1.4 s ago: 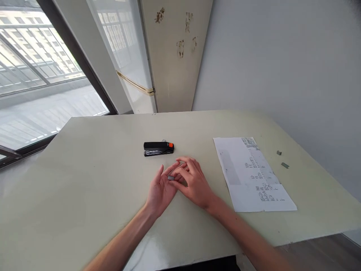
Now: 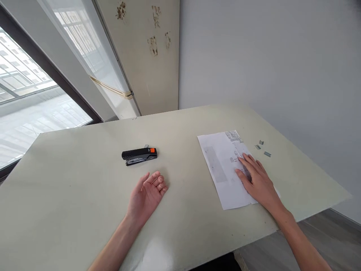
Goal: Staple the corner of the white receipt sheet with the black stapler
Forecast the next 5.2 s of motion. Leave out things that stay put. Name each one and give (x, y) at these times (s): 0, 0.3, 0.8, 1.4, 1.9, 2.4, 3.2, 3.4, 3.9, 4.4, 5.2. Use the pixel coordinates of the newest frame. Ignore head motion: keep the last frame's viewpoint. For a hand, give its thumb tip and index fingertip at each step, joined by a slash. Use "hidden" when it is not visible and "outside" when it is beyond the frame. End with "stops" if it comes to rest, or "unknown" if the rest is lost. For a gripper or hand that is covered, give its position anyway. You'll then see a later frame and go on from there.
black stapler: (139, 156) (139, 156) (139, 156) (139, 156) (139, 156) (139, 156) (139, 156) (139, 156) (138, 147) (188, 164) (196, 172)
white receipt sheet: (232, 168) (233, 168) (232, 169) (231, 172) (187, 197) (162, 207) (146, 212) stops
left hand: (152, 173)/(158, 174) (150, 172)/(158, 171) (133, 165)/(140, 160) (125, 163)/(132, 161) (151, 175)/(154, 173) (150, 203)/(148, 184) (114, 193)/(112, 180) (119, 171)/(114, 158) (138, 149)/(136, 145) (185, 166)/(182, 160) (185, 184)/(183, 175)
right hand: (238, 171)/(238, 157) (238, 171)/(238, 158) (238, 172)/(238, 158) (235, 175)/(235, 160) (198, 202)/(195, 184) (210, 191)/(204, 187) (180, 160)/(177, 162) (181, 160)/(178, 162) (181, 159)/(178, 162) (199, 141)/(193, 144) (203, 152)/(199, 151)

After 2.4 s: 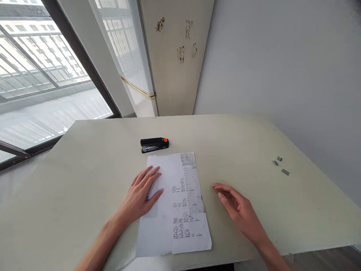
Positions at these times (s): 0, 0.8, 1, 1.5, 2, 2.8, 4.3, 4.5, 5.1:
black stapler: (155, 145) (155, 145) (155, 145) (160, 142) (204, 164) (209, 173) stops
white receipt sheet: (173, 199) (158, 202) (158, 202) (158, 202) (158, 202) (158, 202) (156, 202) (149, 199) (144, 201)
left hand: (163, 194)/(163, 176) (133, 178)/(132, 167) (140, 159)/(137, 147) (157, 144)/(155, 139) (199, 165)/(197, 160) (196, 183)/(196, 174) (183, 181)/(183, 177) (174, 181)/(175, 171) (167, 174)/(167, 169)
right hand: (221, 194)/(214, 189) (194, 160)/(191, 162) (195, 160)/(191, 162) (195, 159)/(191, 161) (216, 144)/(208, 147) (217, 156)/(213, 154) (206, 178)/(206, 173) stops

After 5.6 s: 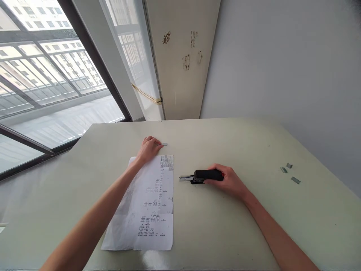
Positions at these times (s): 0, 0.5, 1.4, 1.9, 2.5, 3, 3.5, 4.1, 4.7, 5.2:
short silver staple strip: (161, 144) (167, 153) (184, 177) (185, 177) (184, 177) (185, 177) (187, 183) hidden hidden hidden
left hand: (164, 144)/(160, 145) (165, 157)/(167, 156) (186, 178)/(186, 177) (187, 178)/(186, 177) (185, 178)/(184, 177) (184, 180)/(184, 177) (183, 182)/(184, 185) (197, 183)/(189, 181) (197, 181)/(190, 180) (164, 143)/(162, 139)

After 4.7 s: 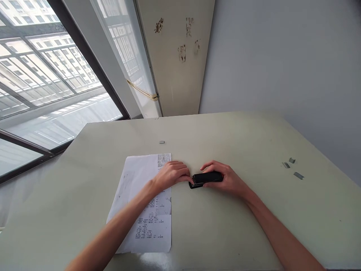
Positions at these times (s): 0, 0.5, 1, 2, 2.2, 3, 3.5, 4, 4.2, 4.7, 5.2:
white receipt sheet: (143, 200) (143, 200) (143, 200) (152, 209) (163, 212) (167, 219) (170, 220) (173, 222) stops
left hand: (195, 181)/(188, 180) (161, 142)/(159, 138) (163, 146)/(162, 144) (169, 158)/(164, 165) (175, 159)/(171, 167) (185, 185)/(187, 179) (191, 207)/(197, 191) (193, 209)/(198, 193) stops
right hand: (203, 185)/(205, 179) (202, 185)/(204, 177) (203, 185)/(205, 178) (202, 185)/(204, 178) (203, 185)/(203, 178) (206, 177)/(203, 176) (199, 162)/(198, 172) (196, 164)/(194, 162) (196, 164)/(194, 162) (196, 165)/(193, 162) (194, 167)/(190, 164)

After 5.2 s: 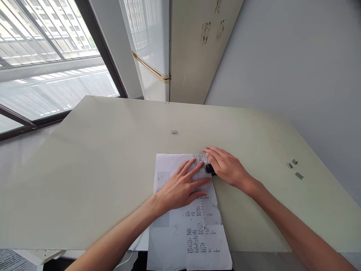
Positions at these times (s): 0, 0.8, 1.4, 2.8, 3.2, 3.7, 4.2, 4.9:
black stapler: (215, 169) (222, 169) (214, 167) (212, 164) (213, 163) stops
white receipt sheet: (186, 205) (186, 205) (170, 206) (154, 195) stops
left hand: (207, 195)/(212, 181) (207, 196)/(212, 181) (189, 192)/(198, 180) (180, 176)/(191, 164) (181, 176)/(191, 166) (182, 178)/(191, 164) (181, 177)/(190, 166) (188, 174)/(189, 171)
right hand: (210, 155)/(202, 152) (205, 158)/(200, 150) (222, 172)/(216, 161) (239, 157)/(226, 158) (241, 157)/(230, 155) (241, 158)/(231, 156) (240, 158)/(230, 157) (237, 160)/(229, 158)

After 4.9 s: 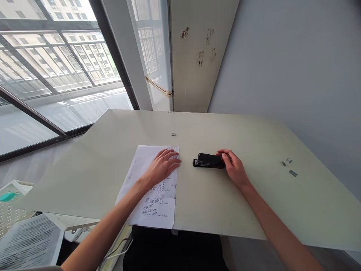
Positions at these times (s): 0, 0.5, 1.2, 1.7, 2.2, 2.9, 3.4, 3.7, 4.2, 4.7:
black stapler: (209, 161) (209, 161) (209, 161) (209, 161) (209, 161) (207, 159) (208, 161) (209, 161) (197, 165) (213, 162)
left hand: (179, 165)/(182, 164) (181, 158)/(181, 162) (159, 145)/(157, 144) (177, 144)/(175, 147) (271, 141)/(275, 146) (196, 149)/(196, 148) (188, 149)/(190, 151) (180, 138)/(188, 145) (171, 140)/(179, 140) (172, 140)/(178, 141)
right hand: (222, 153)/(217, 153) (222, 153)/(217, 153) (221, 152)/(216, 153) (222, 150)/(216, 152) (223, 151)/(220, 154) (226, 148)/(218, 149) (217, 153)/(214, 153) (209, 158)/(211, 157) (197, 153)/(192, 159) (209, 155)/(212, 153)

